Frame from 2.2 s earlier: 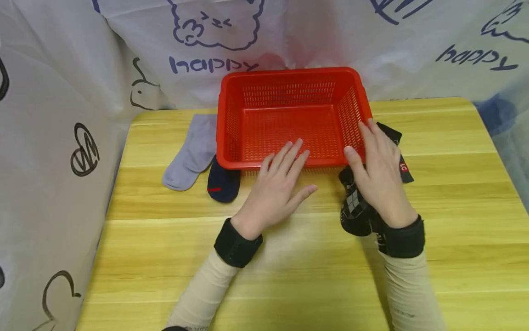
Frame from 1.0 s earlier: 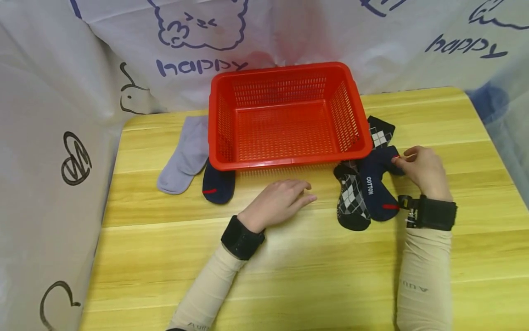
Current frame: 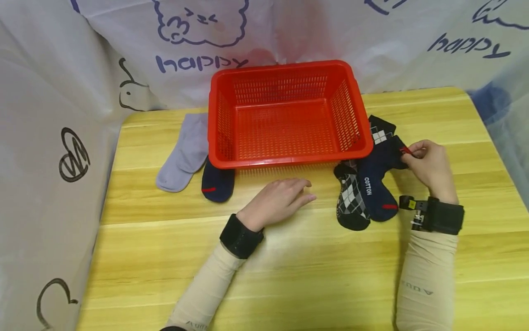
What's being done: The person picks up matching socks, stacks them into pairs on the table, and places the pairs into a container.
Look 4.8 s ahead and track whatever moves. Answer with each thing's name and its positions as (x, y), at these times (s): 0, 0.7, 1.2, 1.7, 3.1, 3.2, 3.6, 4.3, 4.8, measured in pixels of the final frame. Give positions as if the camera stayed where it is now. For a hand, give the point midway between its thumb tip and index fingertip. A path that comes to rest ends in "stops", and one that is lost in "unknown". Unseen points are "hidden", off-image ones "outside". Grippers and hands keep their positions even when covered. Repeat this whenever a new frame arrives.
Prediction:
navy sock with red marks: (374, 175) (382, 184) (345, 206) (326, 225) (307, 215) (306, 213) (301, 207) (293, 203) (291, 200)
left hand: (309, 190) (309, 185) (312, 182) (317, 213) (300, 206) (298, 204) (289, 198) (274, 191) (276, 186)
right hand: (396, 155) (397, 153) (336, 184) (313, 209) (308, 190) (310, 188) (315, 183) (312, 182) (311, 180)

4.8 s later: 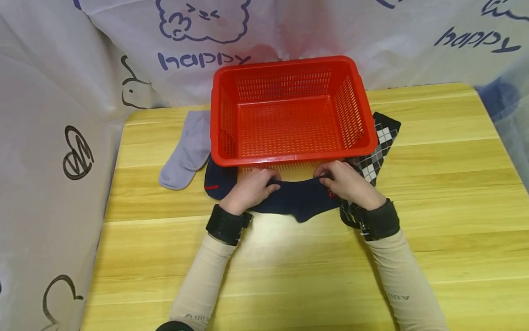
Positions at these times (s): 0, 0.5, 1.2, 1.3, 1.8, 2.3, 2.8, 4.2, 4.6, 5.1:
navy sock with red marks: (219, 177) (219, 177) (219, 177) (219, 177) (219, 177) (219, 177) (219, 177) (197, 149) (190, 137) (185, 136)
left hand: (278, 184) (290, 200) (284, 205) (284, 205) (292, 203) (221, 151) (208, 163) (189, 135) (174, 129) (168, 131)
right hand: (314, 178) (307, 191) stops

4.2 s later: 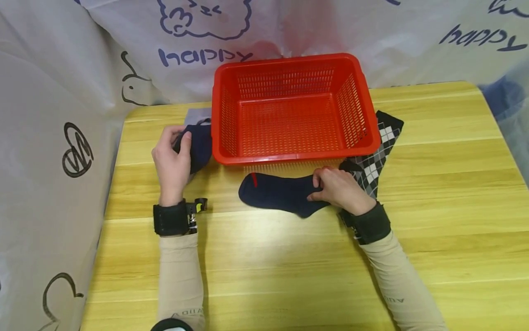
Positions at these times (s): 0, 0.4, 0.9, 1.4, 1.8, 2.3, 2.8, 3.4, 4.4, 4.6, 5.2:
navy sock with red marks: (198, 147) (191, 136) (186, 134) (239, 163) (288, 194) (304, 194) (295, 196) stops
left hand: (190, 133) (174, 127) (169, 129) (217, 152) (265, 184) (274, 198) (273, 189) (268, 186) (251, 170) (250, 171) (243, 181)

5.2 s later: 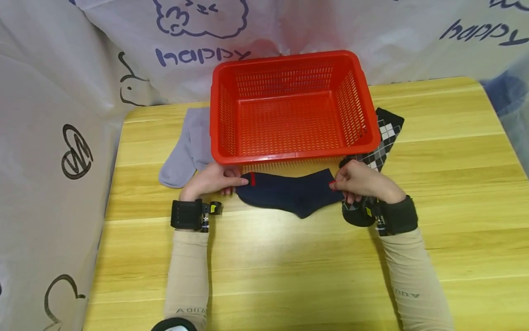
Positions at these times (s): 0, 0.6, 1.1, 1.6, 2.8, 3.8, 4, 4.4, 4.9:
left hand: (243, 181) (240, 183) (244, 196) (287, 191) (293, 197) (287, 197) (273, 190) (263, 193) (261, 193)
right hand: (330, 189) (329, 189) (330, 185) (306, 200) (304, 207) (304, 213) (304, 210) (304, 208) (304, 206)

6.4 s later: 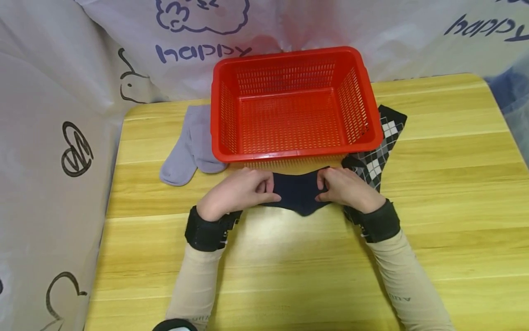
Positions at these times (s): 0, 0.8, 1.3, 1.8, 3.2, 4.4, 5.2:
navy sock with red marks: (293, 191) (289, 191) (289, 191) (290, 191) (294, 198) (296, 201) (298, 181)
left hand: (269, 196) (197, 144) (218, 164) (242, 176) (250, 183) (260, 189) (252, 167)
right hand: (315, 194) (315, 194) (315, 193) (315, 188) (320, 181) (321, 182) (330, 158)

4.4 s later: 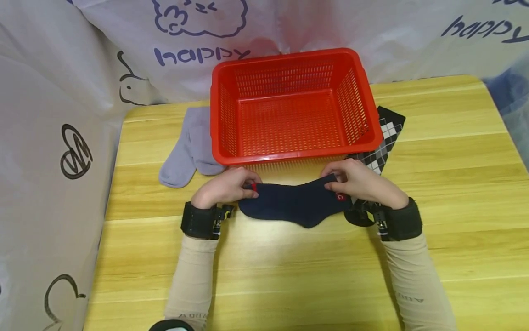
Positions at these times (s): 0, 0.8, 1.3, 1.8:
navy sock with red marks: (295, 202) (297, 182) (290, 145) (286, 114)
left hand: (259, 191) (251, 169) (242, 128) (239, 100)
right hand: (319, 183) (328, 160) (328, 121) (322, 94)

